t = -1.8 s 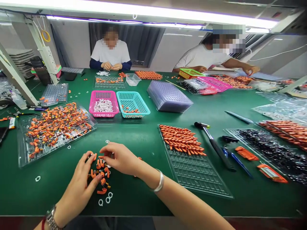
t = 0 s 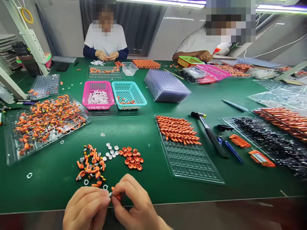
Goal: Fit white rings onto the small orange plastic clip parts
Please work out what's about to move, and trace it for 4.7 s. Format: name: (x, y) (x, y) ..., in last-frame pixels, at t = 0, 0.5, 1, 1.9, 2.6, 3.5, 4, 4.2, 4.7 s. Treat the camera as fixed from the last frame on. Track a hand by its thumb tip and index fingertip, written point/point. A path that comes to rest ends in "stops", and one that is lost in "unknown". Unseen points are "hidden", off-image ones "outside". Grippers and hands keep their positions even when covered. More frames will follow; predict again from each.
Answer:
orange plastic clip part: (117, 195) (123, 201) (123, 211) (127, 219) (132, 221) (136, 190) (136, 188) (131, 192) (126, 195)
left hand: (103, 200)/(110, 201) (107, 200)/(110, 202) (121, 219)/(113, 221) (115, 216)/(113, 229) (113, 218)/outside (109, 155)/(110, 157) (116, 176)/(121, 180) (121, 194)/(125, 189) (117, 196)/(127, 192)
right hand: (117, 194)/(115, 199) (119, 201)/(118, 205) (114, 219)/(122, 222) (118, 224)/(126, 229) (121, 227)/outside (135, 189)/(134, 190) (132, 186)/(134, 188) (128, 190)/(129, 193) (124, 193)/(123, 198)

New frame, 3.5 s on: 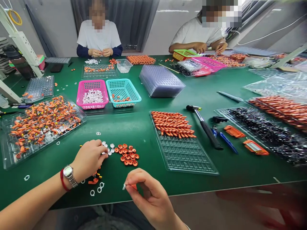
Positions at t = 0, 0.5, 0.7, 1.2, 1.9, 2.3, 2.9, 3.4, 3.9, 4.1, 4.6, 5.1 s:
orange plastic clip part: (130, 186) (130, 184) (126, 188) (121, 192) (121, 193) (120, 193) (121, 192) (114, 200) (114, 201) (114, 203) (110, 202) (118, 199)
small white round ring: hidden hidden (114, 186) (112, 190) (112, 192) (112, 193) (114, 194) (109, 193) (116, 193) (118, 191) (118, 193) (125, 186)
left hand: (105, 154)/(107, 156) (112, 174)/(117, 178) (116, 191)/(120, 186) (113, 193)/(123, 188) (110, 195)/(121, 190) (108, 196)/(114, 181) (114, 197)/(112, 181) (111, 190)/(105, 188) (111, 203)/(114, 199) (113, 205)/(116, 207) (114, 204)/(115, 200) (113, 193)/(121, 192)
right hand: (129, 185)/(128, 187) (127, 183)/(128, 184) (123, 187)/(124, 190) (120, 190)/(119, 195) (119, 191)/(118, 196) (118, 191)/(118, 195) (119, 193)/(117, 192) (116, 205)/(111, 198) (110, 200)/(113, 192) (108, 202)/(110, 193) (109, 204)/(110, 198) (121, 203)/(110, 201)

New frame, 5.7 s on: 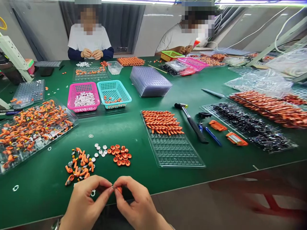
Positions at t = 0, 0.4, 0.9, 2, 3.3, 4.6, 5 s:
orange plastic clip part: (119, 190) (134, 178) (131, 182) (121, 193) (116, 192) (108, 201) (110, 204)
small white round ring: (124, 179) (128, 174) (123, 180) (110, 192) hidden hidden hidden
left hand: (110, 188)/(114, 192) (117, 168)/(120, 168) (118, 175)/(122, 178) (108, 196)/(107, 190) (102, 202)/(108, 205) (109, 204)/(108, 203) (108, 210)/(111, 207)
right hand: (118, 190)/(114, 191) (132, 176)/(130, 179) (127, 181)/(126, 183) (117, 193)/(118, 198) (110, 201)/(110, 197) (112, 204)/(111, 193) (115, 207)/(113, 199)

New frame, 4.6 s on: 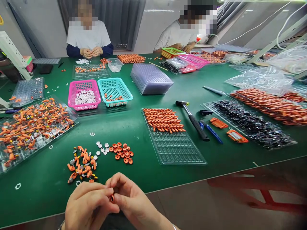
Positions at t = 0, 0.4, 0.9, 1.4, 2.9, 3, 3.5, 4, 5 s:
left hand: (113, 201)/(112, 200) (112, 208)/(115, 204) (115, 205)/(114, 198) (115, 205)/(115, 197) (106, 198)/(110, 199) (107, 197)/(108, 200) (113, 196)/(108, 201) (114, 196)/(112, 191) (107, 197)/(112, 196)
right hand: (116, 201)/(114, 190) (118, 204)/(116, 197) (118, 200)/(117, 193) (115, 201)/(116, 191) (111, 199)/(120, 195) (112, 199)/(120, 195) (111, 200)/(115, 196) (114, 197)/(111, 201) (114, 203)/(114, 198)

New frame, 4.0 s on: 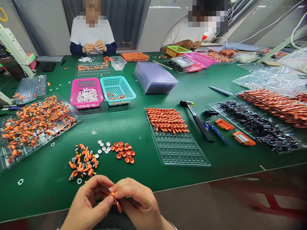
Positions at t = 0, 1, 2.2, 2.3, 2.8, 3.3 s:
orange plastic clip part: (117, 202) (115, 195) (112, 196) (112, 196) (111, 199) (112, 201)
left hand: (115, 195)/(113, 189) (107, 195)/(113, 194) (115, 195)/(111, 208) (114, 195)/(112, 216) (112, 200)/(112, 219) (113, 204)/(113, 220)
right hand: (115, 196)/(111, 200) (115, 201)/(115, 197) (115, 200)/(115, 198) (115, 199)/(115, 198) (116, 202)/(113, 201) (118, 203)/(112, 203)

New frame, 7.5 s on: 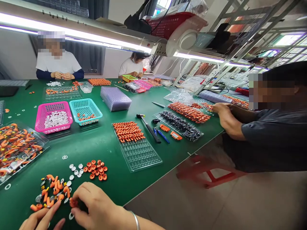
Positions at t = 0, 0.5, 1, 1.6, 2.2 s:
orange plastic clip part: (73, 203) (78, 198) (79, 200) (84, 203) (86, 215)
right hand: (72, 214)/(72, 207) (78, 206)/(77, 199) (79, 206)/(79, 200) (84, 205)/(83, 205) (89, 216)/(84, 216)

